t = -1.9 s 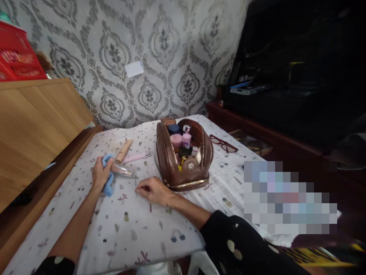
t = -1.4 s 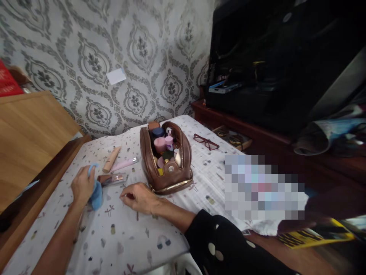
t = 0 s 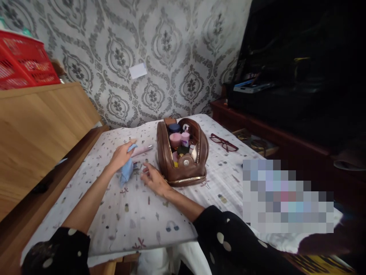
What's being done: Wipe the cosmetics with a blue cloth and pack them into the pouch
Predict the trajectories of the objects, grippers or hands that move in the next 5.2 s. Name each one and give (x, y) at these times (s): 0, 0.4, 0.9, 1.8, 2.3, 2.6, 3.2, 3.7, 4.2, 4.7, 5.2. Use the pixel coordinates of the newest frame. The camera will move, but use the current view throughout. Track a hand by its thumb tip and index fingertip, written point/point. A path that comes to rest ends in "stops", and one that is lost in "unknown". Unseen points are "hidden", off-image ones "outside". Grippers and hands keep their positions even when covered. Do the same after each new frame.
blue cloth: (128, 168) (131, 170) (131, 170) (119, 191) (139, 176) (126, 179) (125, 184) (125, 180) (124, 184) (121, 185) (132, 174)
pink cosmetic tube: (141, 150) (144, 148) (142, 143) (124, 186) (134, 186) (128, 184) (126, 182) (129, 182) (130, 182) (131, 180) (136, 180)
left hand: (133, 148)/(136, 144) (140, 153)/(141, 149) (138, 151)/(139, 144) (114, 198)/(123, 187) (134, 182)/(138, 179) (123, 177)/(126, 178) (119, 178)/(121, 177) (123, 177)/(129, 170) (121, 176)/(125, 171) (116, 176)/(117, 178) (128, 182)/(131, 174)
right hand: (141, 175)/(140, 164) (140, 177)/(139, 166) (141, 175)/(144, 159) (145, 186)/(142, 180) (144, 188)/(144, 185) (145, 188)/(143, 184) (141, 186)/(140, 181) (143, 185)/(140, 179) (143, 187)/(139, 181) (144, 185)/(142, 181) (141, 182)/(140, 178)

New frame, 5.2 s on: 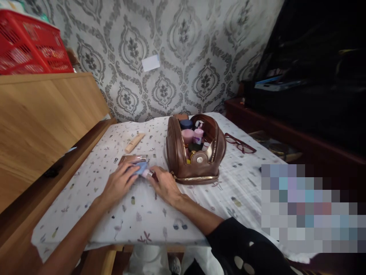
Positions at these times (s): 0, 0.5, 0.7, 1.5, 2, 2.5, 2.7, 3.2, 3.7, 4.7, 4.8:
blue cloth: (140, 167) (134, 165) (134, 166) (138, 181) (131, 178) (141, 189) (141, 189) (130, 170) (123, 175) (141, 150) (144, 146)
pink cosmetic tube: (145, 173) (142, 172) (142, 172) (140, 169) (140, 169) (139, 168) (136, 174) (140, 177) (137, 177) (154, 174) (162, 176)
left hand: (135, 175)/(139, 168) (136, 174)/(136, 159) (137, 174)/(135, 159) (137, 184)/(139, 181) (131, 178)/(133, 174) (146, 187)/(152, 185) (146, 185)/(151, 185) (133, 165)/(138, 160) (128, 167)/(131, 166) unknown
right hand: (148, 177)/(147, 172) (150, 172)/(149, 177) (148, 173)/(146, 174) (147, 178)/(148, 176) (149, 176)/(150, 179) (147, 176)/(147, 176) (147, 177)/(146, 175) (148, 181)/(145, 176) (148, 181)/(144, 174) (161, 204)/(160, 183) (165, 210)/(165, 185)

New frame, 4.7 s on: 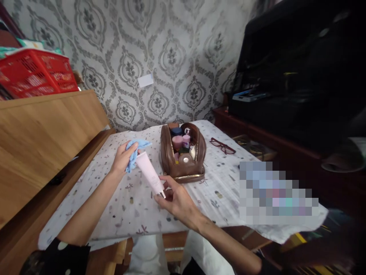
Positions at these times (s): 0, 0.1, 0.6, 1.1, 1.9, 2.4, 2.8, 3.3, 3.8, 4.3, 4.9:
blue cloth: (139, 153) (141, 150) (165, 142) (165, 151) (165, 144) (164, 145) (165, 144) (164, 144) (129, 153) (126, 163) (139, 150)
pink cosmetic tube: (150, 173) (156, 174) (205, 156) (199, 141) (178, 136) (175, 144) (174, 147) (174, 149) (175, 152) (175, 152) (177, 148)
right hand: (156, 197)/(155, 180) (158, 200)/(159, 181) (209, 174)/(200, 171) (203, 144)/(204, 155) (171, 140)/(177, 142) (175, 145)/(175, 144) (178, 151)/(177, 151) (179, 152)/(177, 151) (169, 164)/(168, 172) (143, 181)/(139, 182) (178, 150)/(177, 152)

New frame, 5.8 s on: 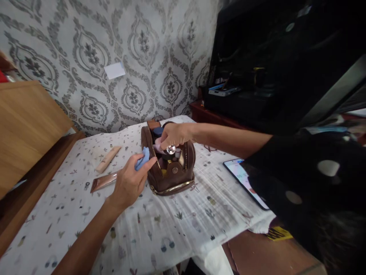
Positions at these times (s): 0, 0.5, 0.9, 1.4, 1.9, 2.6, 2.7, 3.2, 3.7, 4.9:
blue cloth: (143, 158) (143, 158) (144, 158) (142, 160) (143, 159) (108, 170) (102, 171) (105, 168) (94, 170) (112, 190)
pink cosmetic tube: (165, 147) (174, 154) (169, 150) (160, 160) (161, 162) (163, 166) stops
metallic rose-gold cosmetic tube: (105, 182) (105, 182) (105, 182) (105, 182) (105, 182) (105, 182) (105, 182) (105, 182) (105, 182) (117, 193)
left hand: (144, 167)/(155, 158) (144, 168)/(154, 159) (145, 169)/(155, 159) (144, 169)/(154, 158) (145, 169)/(155, 159) (107, 162)/(111, 155) (101, 161)/(103, 156) (109, 165)/(105, 160) (99, 161)/(98, 166) (112, 185)/(112, 184)
right hand: (161, 150)/(165, 151) (190, 148)/(186, 151) (174, 137)/(168, 141) (160, 143)/(155, 144) unknown

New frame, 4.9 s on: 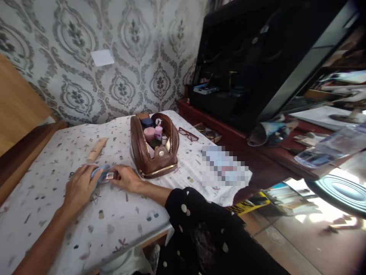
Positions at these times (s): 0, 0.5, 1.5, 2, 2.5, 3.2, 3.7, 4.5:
blue cloth: (100, 176) (112, 168) (90, 170) (103, 170) (97, 172) (107, 173) (87, 166) (100, 168)
metallic rose-gold cosmetic tube: (106, 176) (114, 175) (98, 176) (102, 176) (99, 176) (95, 178) (94, 175) (97, 175)
left hand: (100, 170)/(100, 171) (110, 172)/(110, 175) (84, 171)/(88, 171) (96, 172)/(101, 168) (92, 173)/(97, 172) (101, 176)/(108, 170) (86, 172)/(91, 167) (97, 173)/(103, 167)
right hand: (109, 182)/(109, 176) (111, 182)/(114, 177) (112, 179)/(110, 172) (111, 178)/(111, 172) (110, 178)/(113, 171) (109, 178)/(111, 171) (109, 175)/(111, 167) (106, 175)/(113, 172)

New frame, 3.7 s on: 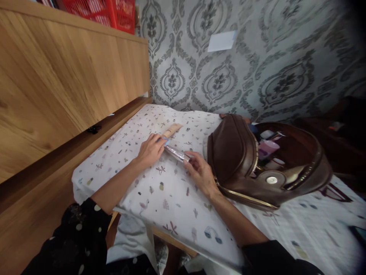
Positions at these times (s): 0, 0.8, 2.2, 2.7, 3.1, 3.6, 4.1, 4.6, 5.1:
blue cloth: (166, 141) (176, 149) (187, 152) (171, 142) (184, 151) (168, 154) (172, 168) (170, 165) (170, 165)
metallic rose-gold cosmetic tube: (175, 152) (180, 155) (173, 147) (180, 153) (176, 144) (179, 144) (177, 136) (200, 146) (203, 147)
left hand: (164, 144)/(167, 143) (172, 151)/(177, 149) (182, 160)/(189, 155) (169, 149)/(173, 142) (180, 158)/(187, 152) (169, 142)/(169, 138) (185, 155)/(184, 151) (181, 163)/(182, 150) (181, 164)/(181, 147)
right hand: (183, 160)/(184, 153) (184, 159)/(184, 159) (187, 156)/(189, 156) (186, 156)/(186, 157) (189, 153)/(189, 159) (189, 154)/(188, 158) (185, 156)/(182, 147) (192, 154)/(193, 155) (195, 153)/(195, 153)

